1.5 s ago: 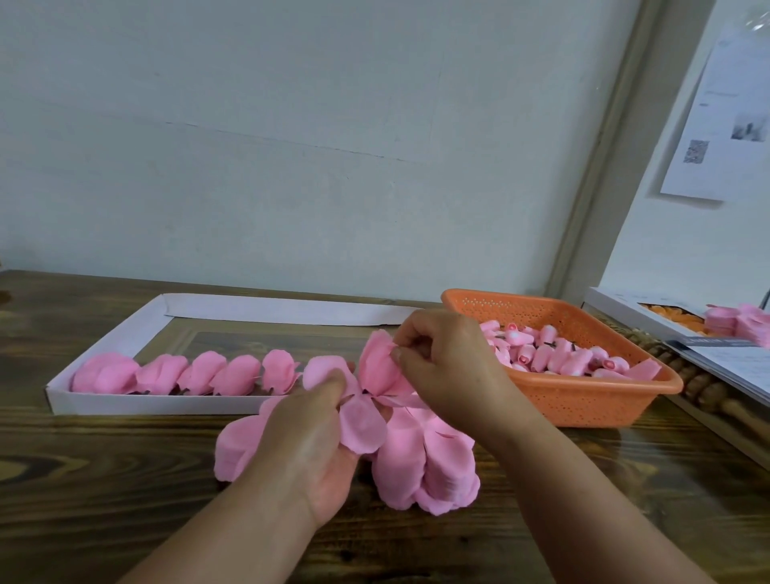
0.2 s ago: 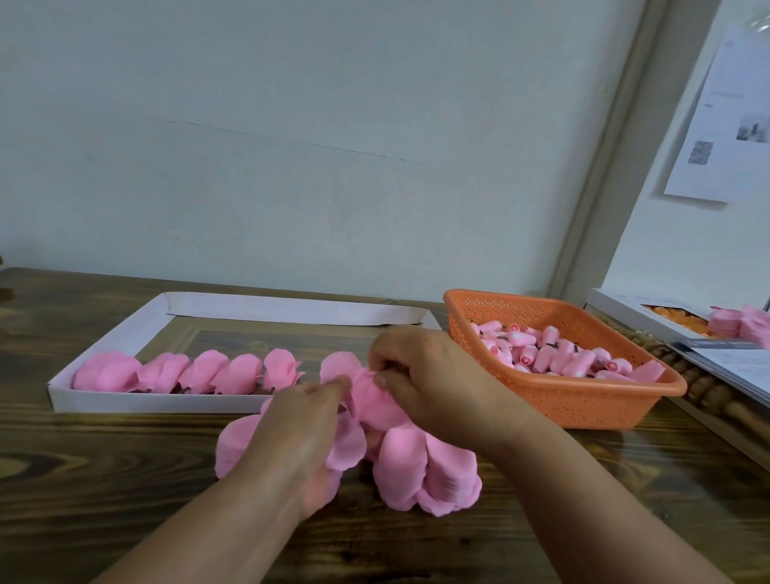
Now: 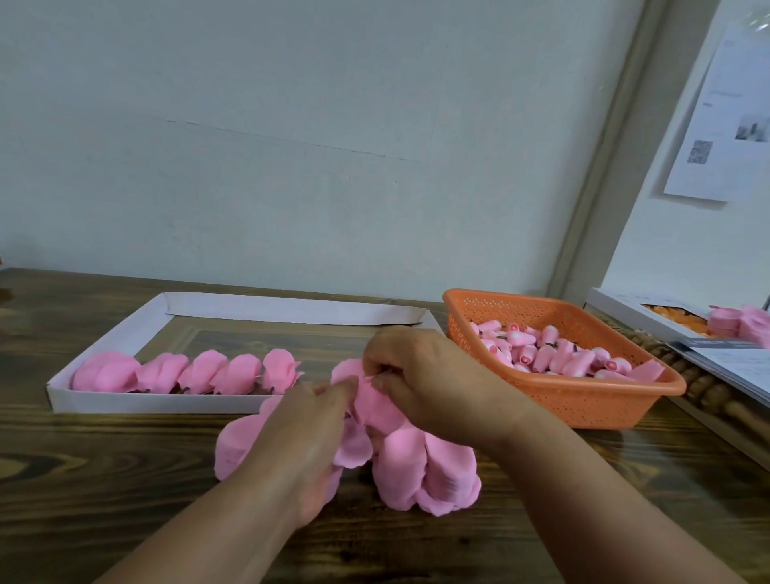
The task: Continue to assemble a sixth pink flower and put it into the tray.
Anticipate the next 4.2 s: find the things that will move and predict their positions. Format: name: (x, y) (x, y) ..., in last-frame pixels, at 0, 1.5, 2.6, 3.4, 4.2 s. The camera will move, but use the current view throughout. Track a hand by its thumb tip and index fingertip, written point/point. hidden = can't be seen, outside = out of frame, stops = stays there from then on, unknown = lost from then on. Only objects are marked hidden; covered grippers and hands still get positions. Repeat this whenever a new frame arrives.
pink rose flower: (367, 405) (381, 407) (378, 391) (381, 413) (389, 412)
left hand: (358, 373)/(363, 397) (379, 400)/(397, 390) (363, 400)/(382, 398) (356, 368)/(374, 418) (358, 360)/(395, 391)
right hand: (384, 369)/(380, 377) (393, 379)/(395, 388) (391, 375)/(399, 381) (383, 373)/(380, 384) (377, 375)/(381, 382)

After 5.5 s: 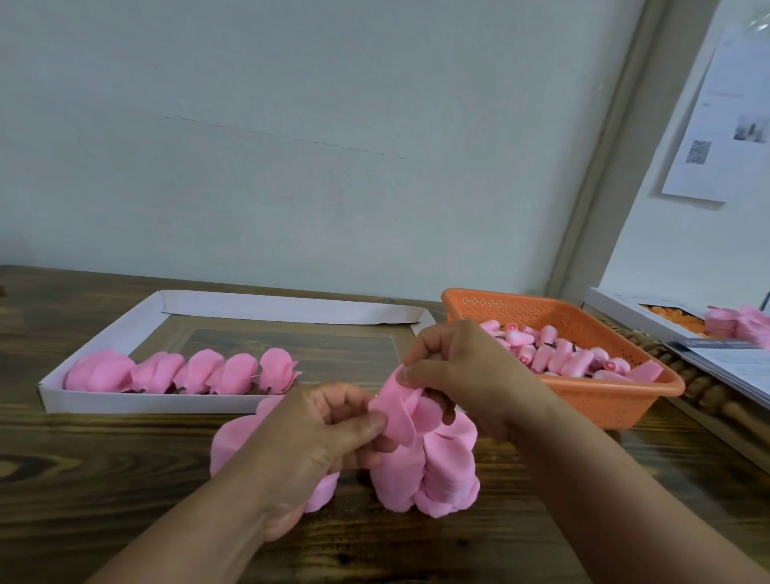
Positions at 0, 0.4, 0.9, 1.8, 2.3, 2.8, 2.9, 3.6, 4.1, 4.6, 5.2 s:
pink rose flower: (403, 406) (386, 412) (373, 413) (383, 416) (385, 415) (388, 417) (388, 417) (389, 418) (382, 410) (378, 409) (378, 395)
left hand: (384, 427)/(399, 421) (374, 407)/(381, 417) (356, 392)/(360, 396) (380, 415)/(403, 400) (384, 417)/(404, 403) (384, 418)/(406, 402) (383, 415)/(407, 402) (385, 422)/(409, 409) (384, 423)/(406, 411) (392, 430)/(411, 409) (368, 431)/(388, 418)
right hand: (401, 375)/(408, 381) (393, 390)/(396, 393) (374, 383)/(380, 396) (385, 384)/(391, 401) (396, 424)/(384, 407) (382, 400)/(395, 403) (379, 394)/(394, 403) (380, 385)/(395, 403) (378, 381)/(389, 370) (380, 412)/(383, 414) (396, 402)/(395, 386)

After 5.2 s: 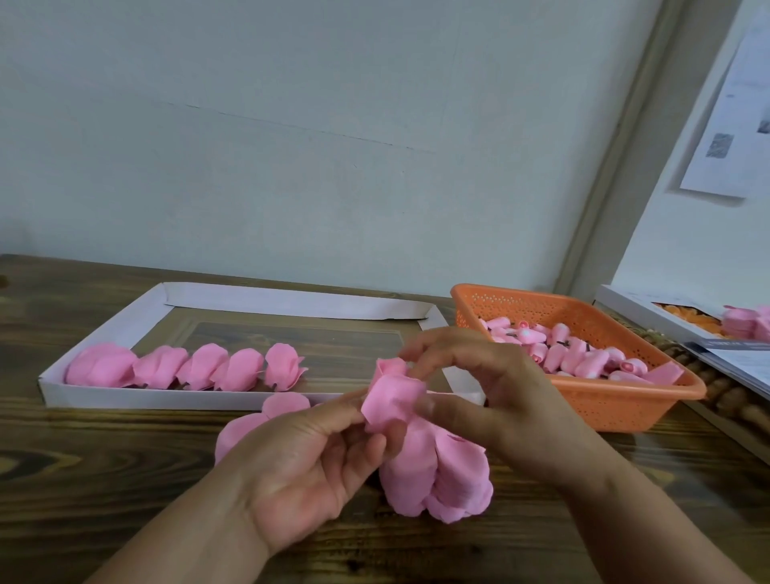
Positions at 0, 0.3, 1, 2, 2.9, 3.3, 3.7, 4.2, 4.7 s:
pink rose flower: (392, 396) (394, 397) (402, 392) (399, 381) (406, 403) (403, 420) hidden hidden hidden
left hand: (382, 434)/(403, 421) (384, 430)/(411, 414) (402, 419)/(427, 397) (393, 397)/(426, 373) (407, 422)/(431, 396) (410, 434)/(434, 414) unknown
right hand: (411, 404)/(410, 387) (406, 428)/(406, 400) (414, 394)/(417, 402) (411, 377)/(417, 397) (407, 415)/(363, 329) (405, 393)/(390, 407) unknown

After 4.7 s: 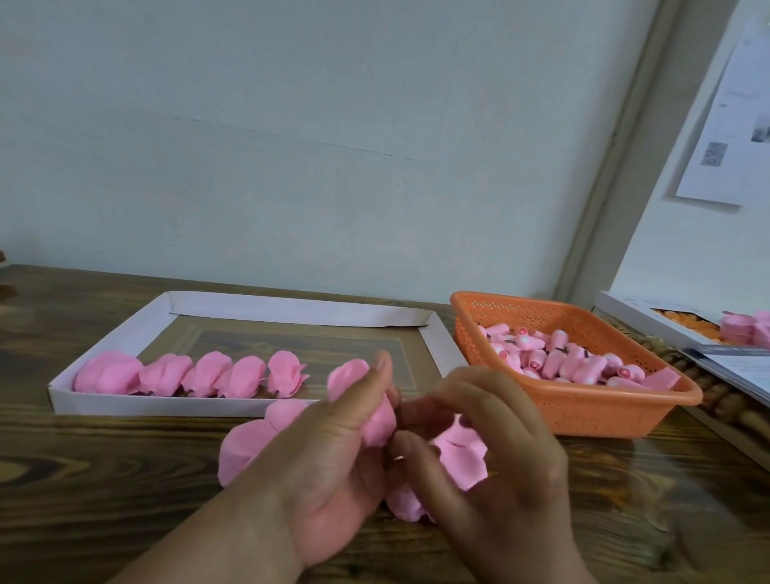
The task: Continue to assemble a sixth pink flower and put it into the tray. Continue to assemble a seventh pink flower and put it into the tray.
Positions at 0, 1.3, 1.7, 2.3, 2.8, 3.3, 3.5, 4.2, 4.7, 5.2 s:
pink rose flower: hidden (371, 377) (372, 385) (304, 308) (316, 369) (321, 376) (327, 375) (313, 389) stops

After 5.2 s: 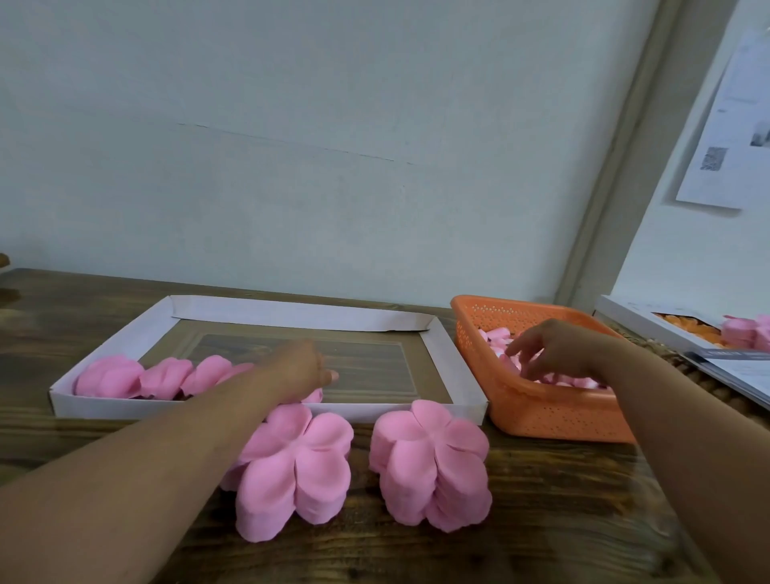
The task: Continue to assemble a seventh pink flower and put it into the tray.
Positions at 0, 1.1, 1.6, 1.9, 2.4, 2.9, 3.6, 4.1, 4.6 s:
pink five-petal sheet: (295, 447) (295, 447) (295, 444) (294, 444) (291, 427) (326, 377) (366, 383) stops
pink rolled bud with stem: hidden (529, 333) (545, 332) (548, 333) (548, 331) (522, 294) (406, 347) (393, 367) (412, 352)
left hand: (333, 371)/(302, 388) (337, 411)/(350, 392) (329, 412)/(338, 414) (328, 410)/(325, 413) (326, 396)/(337, 394) (336, 319)/(333, 341) (355, 320)/(360, 335) (349, 336)/(360, 353) (363, 326)/(366, 364)
right hand: (525, 378)/(503, 358) (529, 345)/(534, 352) (538, 343)/(545, 349) (541, 346)/(548, 352) (541, 341)/(546, 349) (511, 298)/(513, 298) (396, 365)/(394, 360) (388, 382)/(372, 364) (404, 369)/(396, 350)

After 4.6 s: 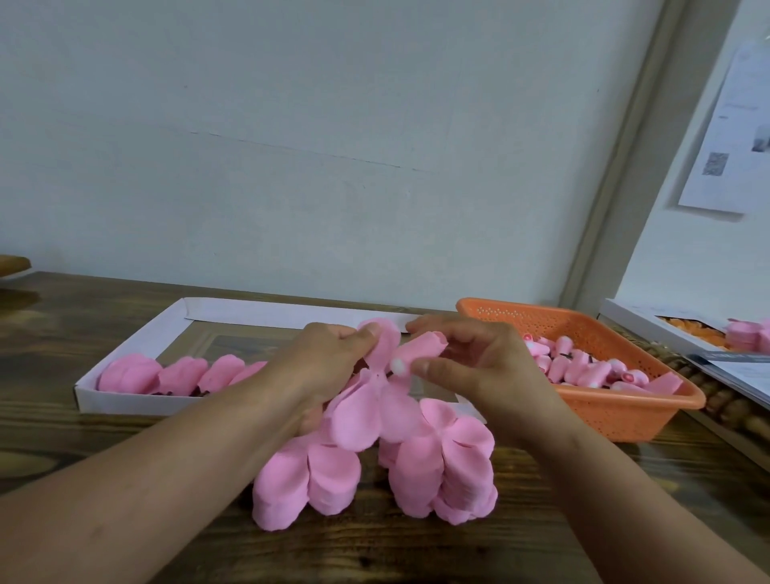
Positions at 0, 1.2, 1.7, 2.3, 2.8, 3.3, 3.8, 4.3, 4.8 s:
pink five-petal sheet: (375, 384) (379, 381) (389, 388) (393, 392) (393, 405) (402, 386) (401, 388) (392, 412) (391, 413)
pink rolled bud with stem: (420, 350) (441, 330) (420, 353) (415, 363) (412, 377) (423, 345) (413, 353) (406, 379) (407, 377)
left hand: (373, 326)/(375, 362) (369, 366)/(379, 372) (387, 371)/(396, 377) (387, 378)/(405, 379) (394, 370)/(411, 384) (385, 340)/(418, 369) (391, 378)/(422, 382) (396, 379)/(404, 384) (387, 380)/(396, 389)
right hand: (412, 366)/(405, 348) (432, 332)/(425, 336) (410, 362)/(415, 367) (402, 373)/(410, 374) (402, 389)/(402, 375) (412, 356)/(414, 354) (402, 365)/(409, 359) (396, 382)/(394, 380) (391, 394)/(396, 349)

